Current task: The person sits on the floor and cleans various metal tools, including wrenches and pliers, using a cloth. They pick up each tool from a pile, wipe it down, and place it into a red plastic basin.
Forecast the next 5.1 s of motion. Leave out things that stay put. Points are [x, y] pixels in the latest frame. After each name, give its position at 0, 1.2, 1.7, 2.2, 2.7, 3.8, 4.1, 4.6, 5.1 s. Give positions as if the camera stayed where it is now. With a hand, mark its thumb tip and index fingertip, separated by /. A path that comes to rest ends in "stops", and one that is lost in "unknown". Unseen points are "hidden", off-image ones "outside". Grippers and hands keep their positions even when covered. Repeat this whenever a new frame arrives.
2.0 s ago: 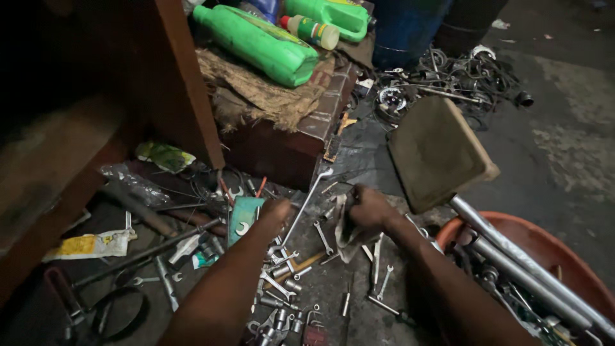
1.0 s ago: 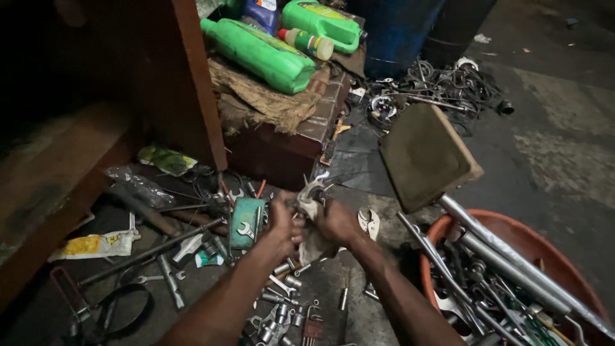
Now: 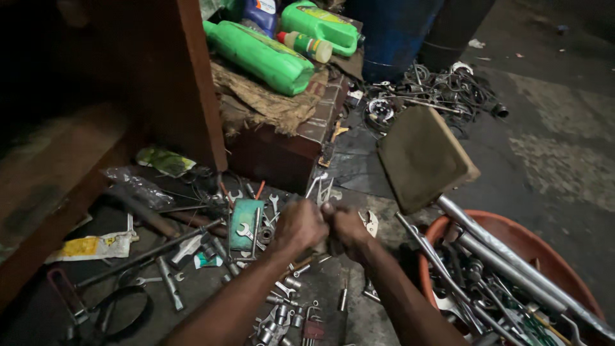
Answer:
dirty cleaning cloth: [332, 235] [321, 224] [322, 243] [321, 202] [347, 200] [333, 209] [332, 206] [331, 213] [333, 206]
long-nose pliers: [323, 195] [314, 194] [300, 197] [305, 192] [342, 249] [323, 225] [324, 235] [324, 252] [329, 243]
left hand: [321, 228]/[316, 222] [298, 191]/[306, 196] [292, 198]/[293, 203] [300, 208]/[300, 220] [340, 227]/[337, 238] [328, 240]/[315, 225] [322, 239]/[318, 229] [326, 238]/[324, 240] [325, 241]/[321, 237]
right hand: [328, 207]/[323, 214] [313, 219]/[313, 217] [316, 249]/[321, 245] [331, 206]/[338, 175] [346, 198]/[345, 194] [335, 204]/[338, 197] [336, 208]/[339, 198] [340, 210]/[336, 199] [336, 212]/[339, 195]

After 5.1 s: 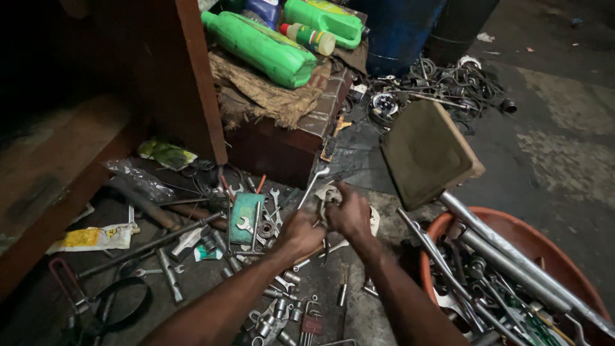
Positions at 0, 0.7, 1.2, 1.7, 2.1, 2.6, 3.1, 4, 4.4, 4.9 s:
dirty cleaning cloth: [328, 199] [312, 239] [414, 194] [361, 207] [344, 218] [345, 214] [310, 187] [314, 170] [318, 225] [305, 189]
long-nose pliers: [324, 235] [303, 195] hidden hidden hidden hidden hidden hidden hidden hidden
long double ring spanner: [305, 196] [305, 196] [305, 196] [305, 196] [305, 196] [310, 185] [322, 203] [307, 176] [314, 193] [242, 148]
left hand: [320, 234]/[317, 230] [307, 194]/[309, 202] [315, 187]/[314, 198] [274, 209]/[268, 210] [276, 248]/[273, 237] [306, 157]/[301, 176] [303, 147]/[298, 155] [306, 165]/[298, 162] [295, 152]/[288, 152] [273, 148]/[282, 161]
right hand: [331, 205]/[334, 188] [300, 228]/[305, 218] [423, 192]/[416, 188] [354, 206]/[355, 201] [339, 224]/[350, 215] [356, 205]/[357, 203] [316, 177]/[315, 177] [306, 196]/[314, 199] [324, 228]/[336, 232] [305, 199]/[313, 192]

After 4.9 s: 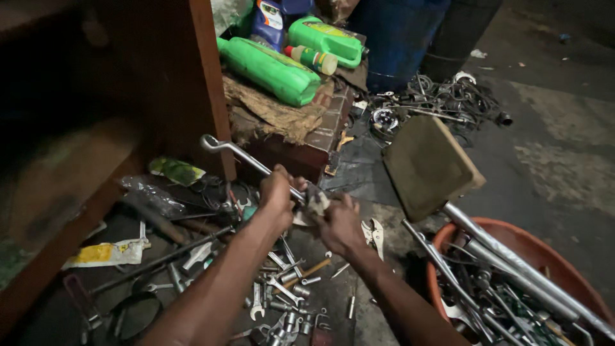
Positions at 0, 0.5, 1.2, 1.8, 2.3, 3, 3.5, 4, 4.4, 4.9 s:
dirty cleaning cloth: [313, 205] [377, 203] [329, 240] [322, 239] [345, 232] [342, 195] [327, 244] [343, 233] [354, 219] [356, 231]
long double ring spanner: [261, 168] [245, 198] [259, 191] [254, 200] [252, 205] [254, 219] [286, 171] [279, 154] [272, 204] [252, 220]
left hand: [282, 166]/[291, 178] [248, 172]/[246, 189] [261, 165]/[258, 187] [248, 170]/[244, 193] [237, 178]/[241, 199] [253, 192]/[257, 198] [300, 167]/[302, 174] [284, 139]/[286, 153] [283, 204]/[276, 204] [272, 226]/[264, 221]
right hand: [314, 214]/[321, 207] [385, 180]/[374, 191] [339, 207]/[322, 209] [332, 227]/[326, 218] [351, 203]/[335, 209] [320, 217]/[327, 166] [331, 235]/[323, 189] [358, 185]/[348, 170] [373, 197]/[361, 182] [369, 199]/[364, 190]

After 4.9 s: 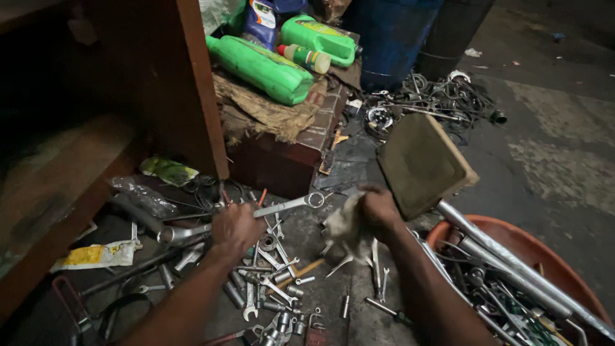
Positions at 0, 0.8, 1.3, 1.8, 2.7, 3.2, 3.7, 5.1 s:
dirty cleaning cloth: [348, 227] [351, 172] [335, 215] [354, 172] [303, 266] [430, 245] [355, 233] [326, 258]
long double ring spanner: [242, 217] [277, 246] [283, 218] [278, 212] [299, 218] [459, 224] [487, 259] [487, 259]
left hand: [263, 223]/[255, 218] [295, 245]/[290, 252] [283, 234]/[279, 225] [281, 232]/[277, 228] [311, 224]/[306, 212] [291, 197]/[281, 178] [317, 178]/[310, 171] [261, 218]/[252, 208]
right hand: [360, 195]/[356, 185] [332, 196]/[325, 154] [347, 179]/[363, 162] [352, 207]/[325, 178] [322, 204]/[307, 214] [473, 210]/[459, 214] [348, 239]/[362, 229] [307, 238]/[306, 240]

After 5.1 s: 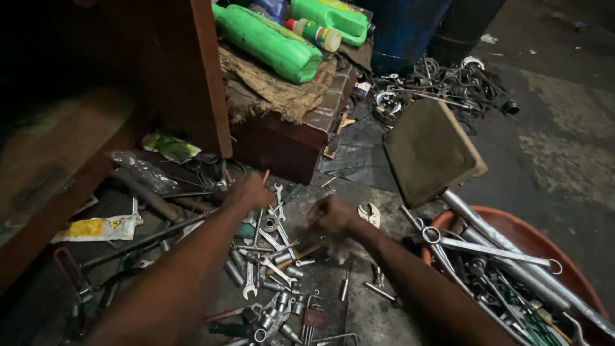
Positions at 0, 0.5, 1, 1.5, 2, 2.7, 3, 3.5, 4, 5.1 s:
dirty cleaning cloth: [332, 240] [342, 232] [331, 193] [310, 206] [329, 221] [330, 204] [327, 194] [323, 160] [328, 165] [313, 193]
T-handle socket wrench: [258, 227] [265, 209] [282, 189] [294, 193] [306, 198] [308, 168] [335, 160] [336, 177] [338, 187] hidden
left hand: [268, 197]/[258, 187] [262, 230]/[255, 222] [268, 210]/[266, 209] [298, 209]/[295, 201] [297, 201]/[301, 198] [304, 181]/[305, 185] [323, 180]/[323, 176] [324, 178]/[333, 189] [332, 174]/[328, 198] [306, 214]/[306, 220]
right hand: [313, 220]/[312, 222] [338, 204]/[330, 202] [332, 195]/[333, 162] [306, 223]/[317, 197] [324, 208]/[332, 203] [348, 179]/[339, 190] [337, 169]/[320, 182] [340, 176]/[344, 171] [346, 164]/[342, 159] [335, 215]/[319, 213]

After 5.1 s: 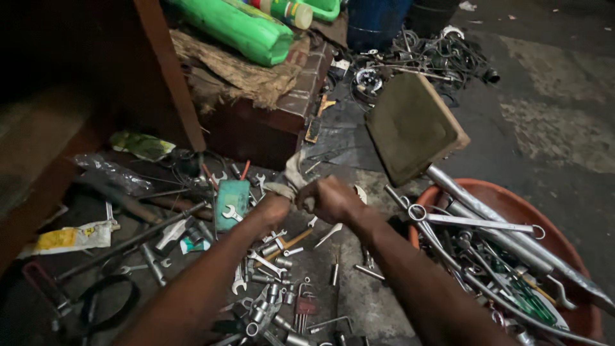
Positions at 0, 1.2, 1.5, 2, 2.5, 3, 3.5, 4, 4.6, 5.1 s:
dirty cleaning cloth: [291, 183] [321, 190] [292, 187] [324, 193] [371, 170] [428, 187] [348, 179] [333, 202] [305, 197] [318, 194]
T-handle socket wrench: hidden [307, 207] [295, 190] [276, 163] [376, 174] [475, 224] [477, 230] stops
small steel wrench: [257, 232] [257, 232] [257, 232] [257, 232] [257, 232] [257, 232] hidden hidden [295, 192] [284, 190]
left hand: [289, 204]/[289, 210] [300, 206]/[294, 219] [299, 203]/[292, 217] [275, 169]/[280, 189] [284, 200]/[284, 201] [263, 210]/[259, 209] [270, 231]/[265, 225] [286, 225]/[282, 220] [292, 187]/[292, 191] [267, 177]/[268, 183]
right hand: [316, 203]/[299, 202] [313, 187]/[312, 189] [309, 189]/[305, 185] [316, 174]/[313, 183] [400, 162]/[389, 168] [477, 190]/[450, 182] [354, 168]/[347, 173] [331, 196]/[337, 199] [303, 194]/[301, 190] [320, 193]/[320, 185]

